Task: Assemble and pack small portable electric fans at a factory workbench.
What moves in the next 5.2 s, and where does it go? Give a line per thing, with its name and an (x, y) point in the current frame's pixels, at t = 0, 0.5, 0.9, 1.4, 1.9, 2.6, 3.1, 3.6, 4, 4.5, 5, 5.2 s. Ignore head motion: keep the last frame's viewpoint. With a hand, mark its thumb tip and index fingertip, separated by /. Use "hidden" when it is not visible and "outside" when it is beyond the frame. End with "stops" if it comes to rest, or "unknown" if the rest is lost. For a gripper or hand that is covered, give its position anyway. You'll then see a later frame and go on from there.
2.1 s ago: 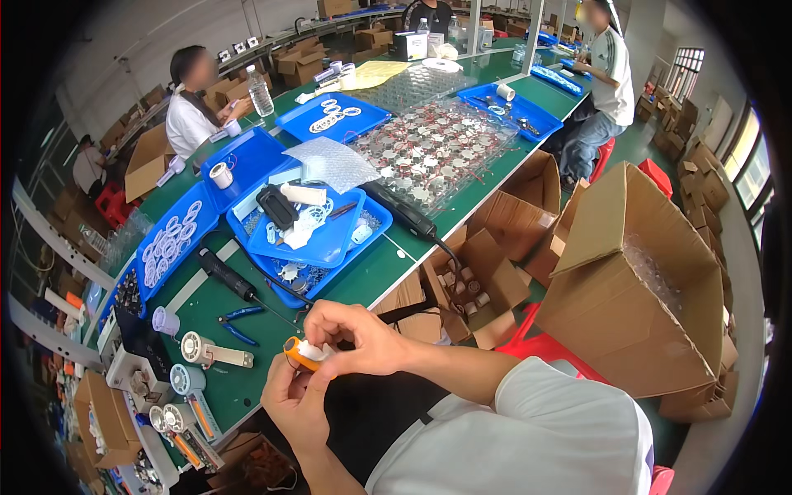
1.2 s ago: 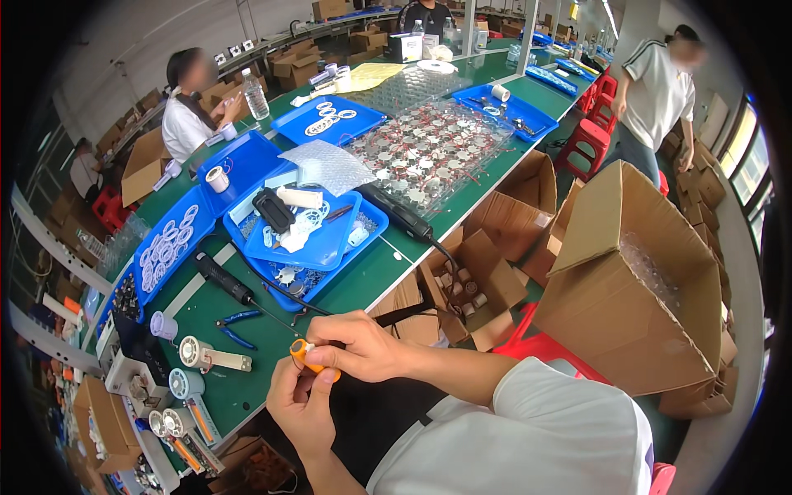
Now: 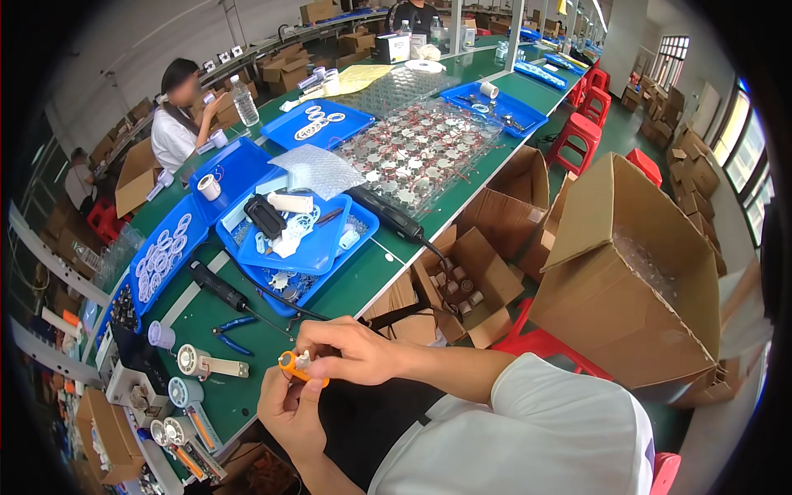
orange cylindrical battery: (301, 370) (296, 369) (304, 371) (288, 366) (319, 350) (299, 371) (291, 367) (282, 371) (288, 367) (290, 368) stops
white adhesive tape scrap: (303, 360) (304, 364) (303, 364) (296, 354) (335, 327) (301, 338) (314, 355) (301, 359) (309, 328) (313, 332) (328, 338) (320, 358)
left hand: (317, 378)/(304, 362) (314, 376)/(303, 366) (318, 380)/(306, 368) (305, 372)/(292, 356) (334, 375)/(313, 356) (311, 383)/(290, 355) (305, 379)/(286, 354) (296, 379)/(282, 362) (296, 375)/(284, 354) (297, 375)/(290, 358) stops
right hand: (307, 362)/(312, 360) (304, 374)/(322, 365) (306, 377)/(322, 360) (297, 371)/(303, 353) (325, 346)/(346, 345) (301, 346)/(318, 366) (314, 375)/(327, 366) (308, 379)/(316, 380) (314, 342)/(307, 346) (313, 342)/(322, 352) (320, 351)/(317, 350) (316, 357)/(322, 356)

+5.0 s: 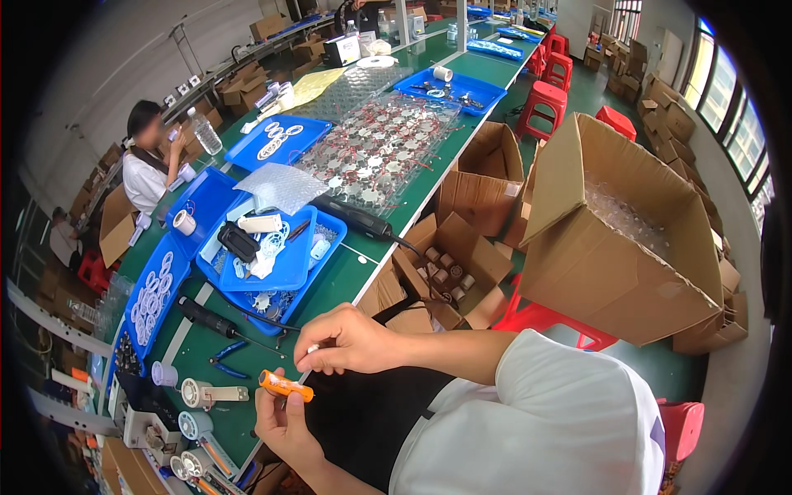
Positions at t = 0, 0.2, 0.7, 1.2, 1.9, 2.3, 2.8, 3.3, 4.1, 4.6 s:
orange cylindrical battery: (286, 386) (289, 385) (308, 385) (327, 384) (299, 389) (257, 390) (240, 381) (242, 385) (228, 415) (313, 466)
white adhesive tape scrap: (312, 350) (308, 371) (314, 357) (327, 352) (302, 361) (173, 422) (79, 454) hidden hidden hidden
left hand: (294, 393)/(279, 375) (296, 392)/(285, 376) (316, 393)/(310, 380) (338, 393)/(326, 375) (305, 399)/(294, 375) (263, 396)/(252, 375) (250, 386)/(242, 377) (248, 389)/(243, 381) (238, 422)/(221, 403) (321, 473)/(323, 475)
right hand: (305, 364)/(303, 363) (302, 370)/(310, 368) (304, 386)/(310, 373) (318, 380)/(324, 366) (306, 367)/(294, 367) (295, 359)/(291, 361) (91, 459)/(82, 454) (109, 477)/(103, 463) (125, 451)/(113, 442) (366, 430)/(335, 427)

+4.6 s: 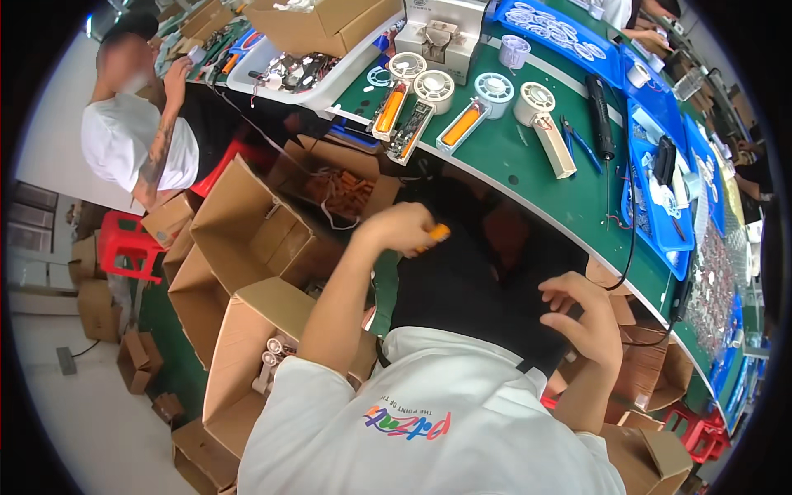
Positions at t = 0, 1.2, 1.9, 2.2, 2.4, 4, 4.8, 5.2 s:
cream round fan head: (535, 103) (538, 128) (577, 181) (584, 190) (594, 194) (584, 189) stops
cream fan handle housing: (556, 147) (572, 146) (589, 148) (612, 182) (622, 184) (601, 212) stops
black electric screwdriver: (600, 116) (600, 116) (600, 116) (600, 116) (600, 116) (747, 310) (724, 268) (723, 265)
left hand: (432, 244)/(423, 243) (554, 151)/(562, 121) (572, 179)/(571, 169) (588, 197)/(588, 187) (593, 199)/(597, 189) (579, 205)/(577, 198) unknown
right hand: (545, 321)/(547, 288) (580, 164)/(596, 154) (611, 110)/(612, 98) (599, 116)/(607, 111) (614, 113)/(621, 111) unknown

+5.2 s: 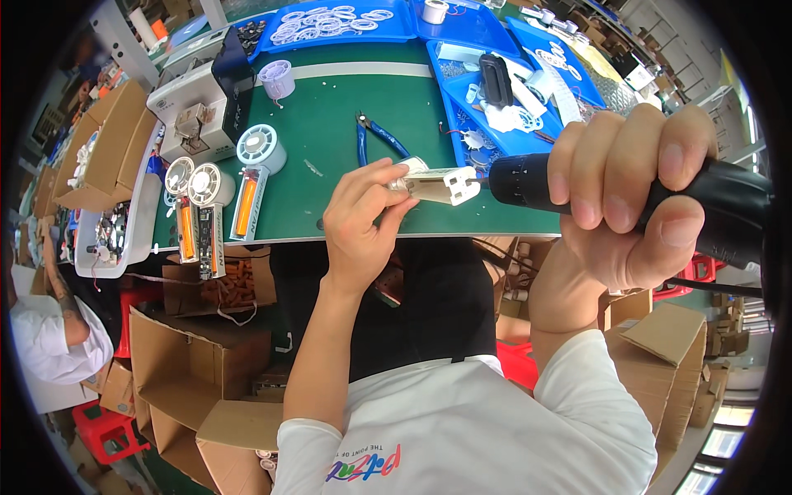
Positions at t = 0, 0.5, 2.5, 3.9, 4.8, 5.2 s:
cream round fan head: (408, 174) (410, 175) (396, 180) (352, 181) (365, 196) (359, 200)
cream fan handle housing: (443, 186) (442, 186) (394, 142) (446, 182) (441, 205) (434, 204)
black electric screwdriver: (613, 193) (617, 195) (709, 138) (414, 103) stops
left hand: (408, 199)/(398, 198) (406, 200)/(399, 198) (387, 186)/(378, 182) (386, 202)/(357, 141) (386, 217)/(376, 159) (381, 216)/(372, 163)
right hand: (695, 253)/(673, 166) (711, 274)/(697, 181) unknown

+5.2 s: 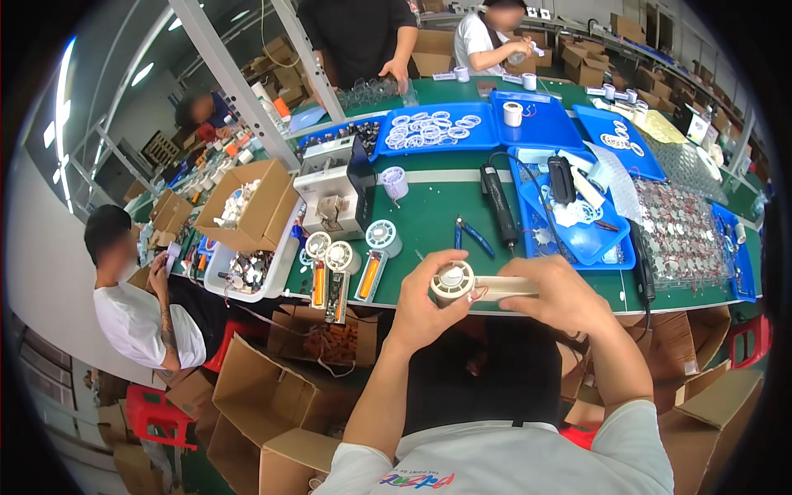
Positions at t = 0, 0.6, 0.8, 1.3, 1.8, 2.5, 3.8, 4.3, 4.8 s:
cream round fan head: (453, 282) (451, 296) (424, 282) (410, 280) (433, 261) (483, 302) (449, 258) hidden hidden
cream fan handle housing: (505, 288) (515, 305) (526, 306) (556, 338) (580, 362) hidden hidden hidden hidden
left hand: (468, 295)/(464, 256) (469, 306)/(460, 267) (447, 293)/(438, 256) (410, 268)/(401, 243) (432, 247)/(432, 232) (486, 300)/(480, 258) (461, 250)/(461, 240) (463, 243)/(457, 243) (454, 242)/(441, 236)
right hand: (508, 303)/(505, 282) (525, 317)/(524, 301) (534, 324)/(532, 303) (562, 354)/(557, 333) (580, 373)/(577, 362) (558, 351)/(554, 353) (598, 446)/(627, 406) unknown

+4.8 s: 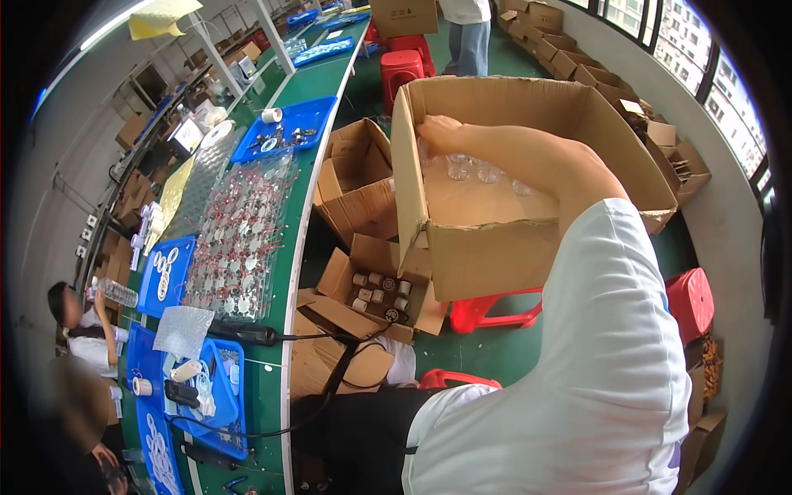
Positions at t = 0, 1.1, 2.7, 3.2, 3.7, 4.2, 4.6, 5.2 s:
left hand: outside (282, 492)/outside (261, 492)/outside outside outside outside outside outside
right hand: (430, 158)/(424, 138) outside (137, 315)/(143, 316) outside outside outside outside unknown

